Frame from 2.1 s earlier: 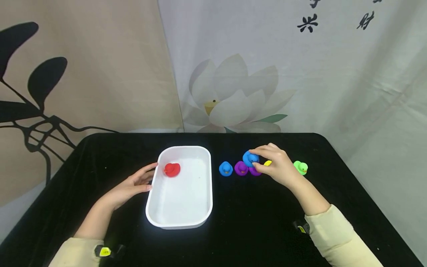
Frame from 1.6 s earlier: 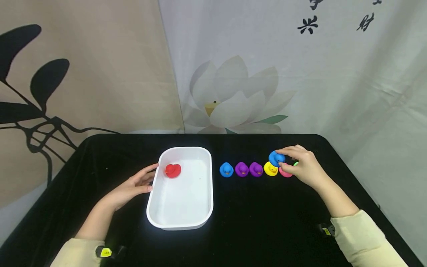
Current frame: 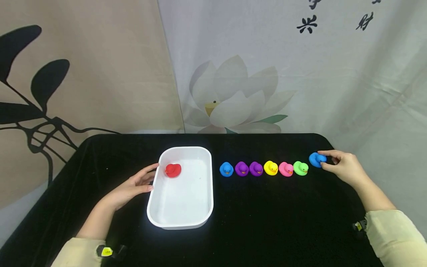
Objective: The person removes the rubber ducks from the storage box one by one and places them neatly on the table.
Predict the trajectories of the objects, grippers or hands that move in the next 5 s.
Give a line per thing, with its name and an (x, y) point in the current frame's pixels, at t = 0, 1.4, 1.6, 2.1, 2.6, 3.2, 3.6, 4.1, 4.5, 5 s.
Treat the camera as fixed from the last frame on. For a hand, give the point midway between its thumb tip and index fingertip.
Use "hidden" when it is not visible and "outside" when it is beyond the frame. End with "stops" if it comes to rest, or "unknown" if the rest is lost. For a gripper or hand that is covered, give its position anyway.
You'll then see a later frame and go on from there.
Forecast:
blue rubber duck: (317, 159) (314, 168) stops
right hand: (315, 158) (312, 165) (312, 165) (312, 155) (286, 149) (241, 156) (215, 163) (189, 168) (177, 168) (169, 165)

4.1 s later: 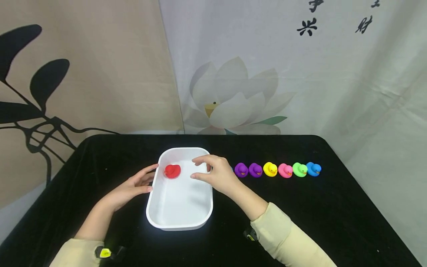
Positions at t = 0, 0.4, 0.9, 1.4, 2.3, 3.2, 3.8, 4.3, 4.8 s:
red rubber duck: (172, 171) (172, 171) (172, 171) (172, 171) (173, 172) (174, 166) (181, 162) (193, 163) (210, 162)
right hand: (189, 169) (177, 168) (168, 166) (166, 167) (165, 170) (167, 163) (175, 160) (188, 162) (206, 160)

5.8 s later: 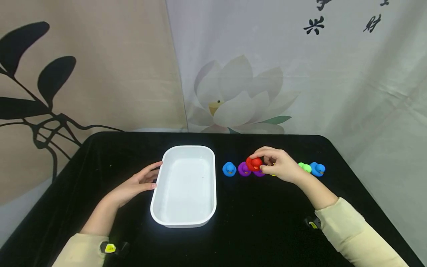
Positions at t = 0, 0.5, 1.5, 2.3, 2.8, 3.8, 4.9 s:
red rubber duck: (254, 163) (273, 164) (309, 161) (327, 160) (334, 163) (331, 168) (330, 168)
right hand: (252, 163) (271, 164) (308, 161) (326, 160) (331, 161) (326, 167) (326, 165)

